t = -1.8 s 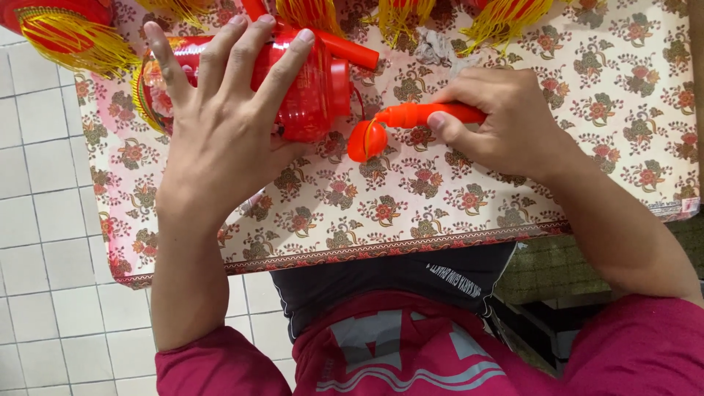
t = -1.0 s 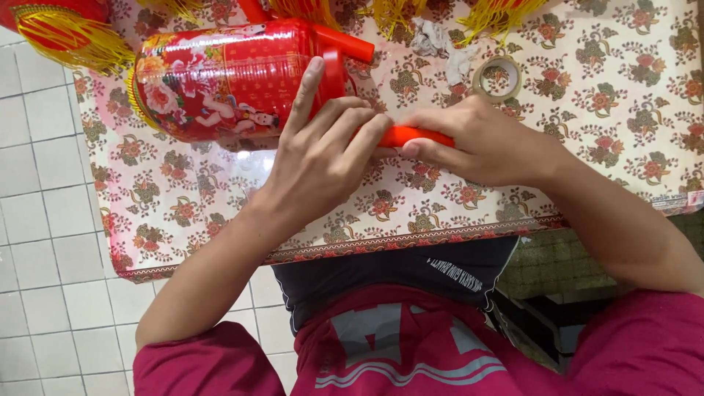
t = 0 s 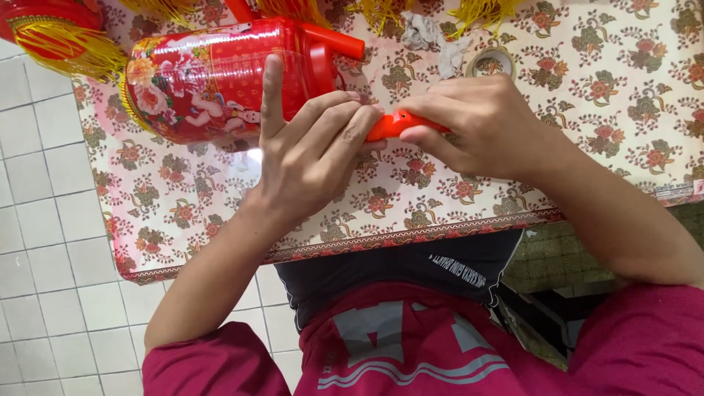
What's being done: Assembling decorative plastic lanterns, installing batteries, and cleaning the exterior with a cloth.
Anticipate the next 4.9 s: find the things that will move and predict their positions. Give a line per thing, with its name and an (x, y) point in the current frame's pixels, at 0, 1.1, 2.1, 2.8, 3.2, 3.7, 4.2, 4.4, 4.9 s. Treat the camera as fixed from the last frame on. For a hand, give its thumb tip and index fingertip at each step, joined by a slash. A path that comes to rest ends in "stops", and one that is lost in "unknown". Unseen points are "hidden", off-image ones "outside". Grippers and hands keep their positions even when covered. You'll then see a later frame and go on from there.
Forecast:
orange-red handle tube: (424, 123) (419, 120) (412, 123) (411, 126) (410, 108) (410, 122) (396, 114) (385, 116) (392, 111)
orange-red handle cap with hook: (376, 129) (369, 128) (370, 127) (368, 129) (346, 126) hidden hidden hidden hidden
blue and white battery: hidden hidden hidden hidden (398, 103) (442, 105) (521, 35) (500, 64) (491, 76)
left hand: (383, 121)/(375, 111) (356, 117)/(369, 114) (390, 136)/(366, 106) (389, 139)/(364, 109) (377, 123)/(355, 106) (409, 152)/(368, 126) (390, 129)/(367, 122) (386, 138)/(361, 123) (392, 139)/(358, 140)
right hand: (402, 139)/(394, 114) (401, 145)/(390, 97) (394, 137)/(389, 114) (388, 143)/(388, 116) (397, 126)/(402, 86) (422, 132)/(418, 98) outside/(544, 1) (481, 77)/(488, 65) (470, 109)/(476, 62)

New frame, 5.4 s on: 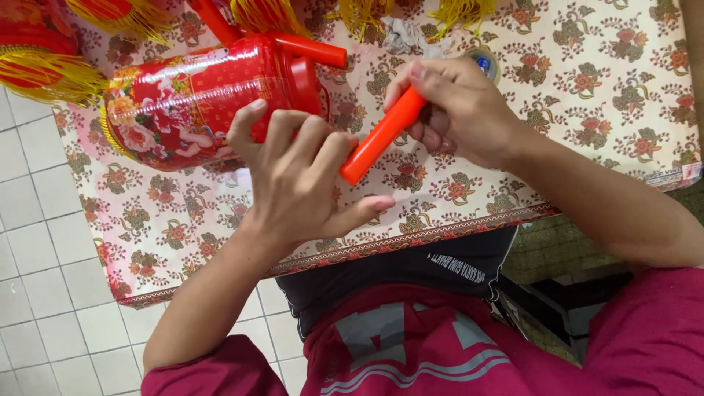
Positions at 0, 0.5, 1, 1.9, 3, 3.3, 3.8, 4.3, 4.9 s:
orange-red handle tube: (383, 134) (369, 115) (352, 102) (378, 145) (410, 121) (415, 120) (409, 135) (417, 138) (423, 135)
orange-red handle cap with hook: hidden (312, 166) (312, 166) hidden (354, 143) (355, 145) (363, 146) stops
blue and white battery: hidden hidden (505, 23) hidden hidden hidden (481, 67) stops
left hand: (391, 204)/(345, 152) (352, 142)/(321, 133) (300, 134)/(292, 114) (323, 167)/(320, 139) (374, 155)/(351, 133) (372, 152)/(360, 129) (364, 151)/(364, 133) (361, 148)/(361, 128) (362, 144)/(363, 127)
right hand: (411, 67)/(393, 107) (413, 52)/(380, 97) (489, 30)/(507, 26) (407, 147)/(401, 106) (385, 137)/(377, 104) (387, 118)/(369, 113) (389, 146)/(388, 119) (392, 155)/(401, 127) (387, 157)/(396, 123)

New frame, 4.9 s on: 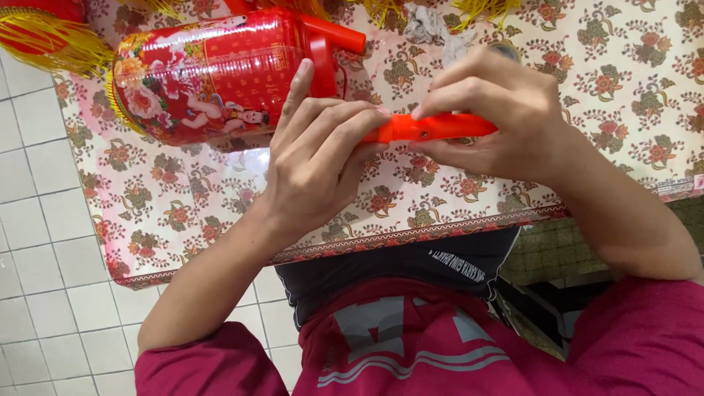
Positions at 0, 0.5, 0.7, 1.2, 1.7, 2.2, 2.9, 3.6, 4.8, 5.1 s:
red printed plastic lantern: (216, 78) (216, 78) (216, 78) (216, 78) (216, 78) (216, 78) (216, 78) (216, 78) (238, 73) (306, 85)
orange-red handle tube: (445, 126) (447, 124) (437, 116) (440, 113) (442, 117) (433, 110) (430, 116) (426, 123) (465, 56) (436, 63)
orange-red handle cap with hook: (381, 131) (381, 130) (372, 125) (370, 125) (373, 128) (365, 124) (367, 127) (372, 132) (394, 44) outside
left hand: (383, 132)/(384, 114) (384, 133)/(383, 113) (381, 130)/(374, 108) (382, 130)/(373, 104) (383, 133)/(377, 111) (376, 129)/(369, 103) (377, 129)/(373, 108) (373, 130)/(380, 113) (126, 61)/(211, 42) (222, 106)/(343, 42)
right hand: (405, 147)/(418, 112) (422, 142)/(421, 99) (411, 130)/(421, 104) (414, 148)/(417, 91) (437, 120)/(424, 88) (426, 129)/(423, 92) (446, 113)/(423, 95) (438, 124)/(425, 118) (464, 73)/(461, 42) (445, 62)/(460, 48)

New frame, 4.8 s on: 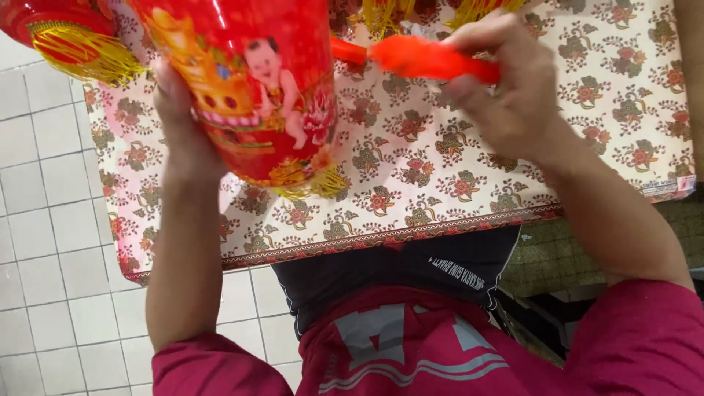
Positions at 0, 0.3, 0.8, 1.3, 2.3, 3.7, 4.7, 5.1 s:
red printed plastic lantern: (255, 77) (314, 85) (312, 82) (318, 86) (327, 92) (358, 109) (367, 115) (382, 113)
orange-red handle tube: (453, 64) (428, 70) hidden hidden hidden hidden hidden hidden
orange-red handle cap with hook: (391, 53) (390, 10) hidden hidden hidden hidden hidden hidden
crumpled white cloth: (428, 38) (428, 38) (428, 38) (415, 41) (455, 63) (360, 217) (371, 177) (430, 46)
left hand: (165, 61)/(233, 51) (243, 98)/(346, 49) (238, 99)/(340, 39) (251, 92)/(325, 50) (269, 97)/(350, 62) (301, 112)/(363, 94) (319, 107)/(370, 101) (321, 88)/(380, 102)
right hand: (452, 77)/(449, 52) (436, 69)/(448, 56) (417, 83)/(399, 80) (442, 91)/(410, 57) (447, 50)/(448, 48) (368, 232)/(325, 205) (395, 221)/(334, 157) (424, 124)/(430, 7)

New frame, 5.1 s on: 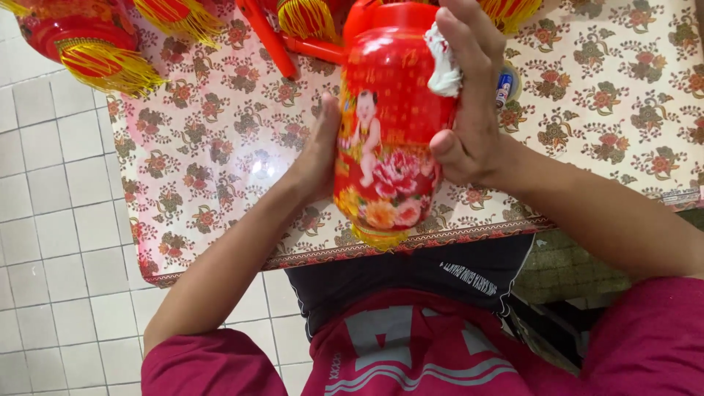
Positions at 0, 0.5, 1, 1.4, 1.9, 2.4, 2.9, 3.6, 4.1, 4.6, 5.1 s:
red printed plastic lantern: (394, 123) (382, 115) (372, 116) (368, 119) (364, 117) (376, 113) (373, 122) (382, 128) (384, 118) (380, 123) (391, 120)
orange-red handle tube: hidden (438, 113) (442, 109) (433, 183) (432, 181) hidden hidden hidden hidden hidden hidden
crumpled white cloth: (442, 64) (364, 222) (364, 195) (400, 79) (394, 95) (363, 195) (392, 99) (401, 76) (394, 171) (404, 73) (384, 190)
left hand: (334, 101)/(392, 112) (346, 105)/(374, 98) (322, 105)/(355, 107) (324, 103)/(370, 82) (319, 99)/(365, 80) (342, 90)/(367, 97) (326, 78)/(377, 74) (335, 85)/(348, 72) (342, 96)/(347, 71) (316, 75)/(351, 57) (345, 89)/(349, 53)
right hand: (436, 137)/(443, 23) (374, 252)/(332, 212) (378, 246)/(348, 161) (405, 180)/(404, 48) (398, 186)/(388, 44) (383, 268)/(330, 177) (412, 184)/(386, 65) (405, 156)/(396, 34) (376, 278)/(330, 219) (410, 152)/(402, 32) (378, 277)/(333, 213)

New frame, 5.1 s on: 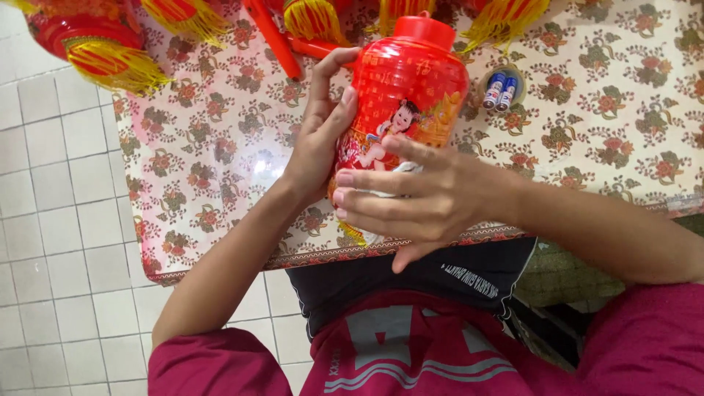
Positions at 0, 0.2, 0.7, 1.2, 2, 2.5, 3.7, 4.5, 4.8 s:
red printed plastic lantern: (398, 123) (390, 127) (389, 120) (389, 126) (402, 128) (357, 125) (322, 92) outside outside
orange-red handle tube: hidden hidden hidden hidden hidden (437, 163) (437, 116) outside outside
crumpled white cloth: (391, 192) (394, 104) (383, 159) (407, 79) (388, 142) (478, 36) hidden (388, 85) (388, 85)
left hand: (353, 91)/(357, 56) (359, 93)/(352, 55) (352, 88)/(349, 41) (348, 88)/(352, 42) (365, 103)/(370, 64) (308, 91)/(349, 78) (245, 69)/(297, 55) outside outside
right hand: (384, 280)/(339, 215) (409, 186)/(370, 74) (394, 229)/(360, 130) (412, 160)/(398, 37) (407, 211)/(357, 99) (476, 26)/(482, 5) (428, 83)/(462, 8) outside outside

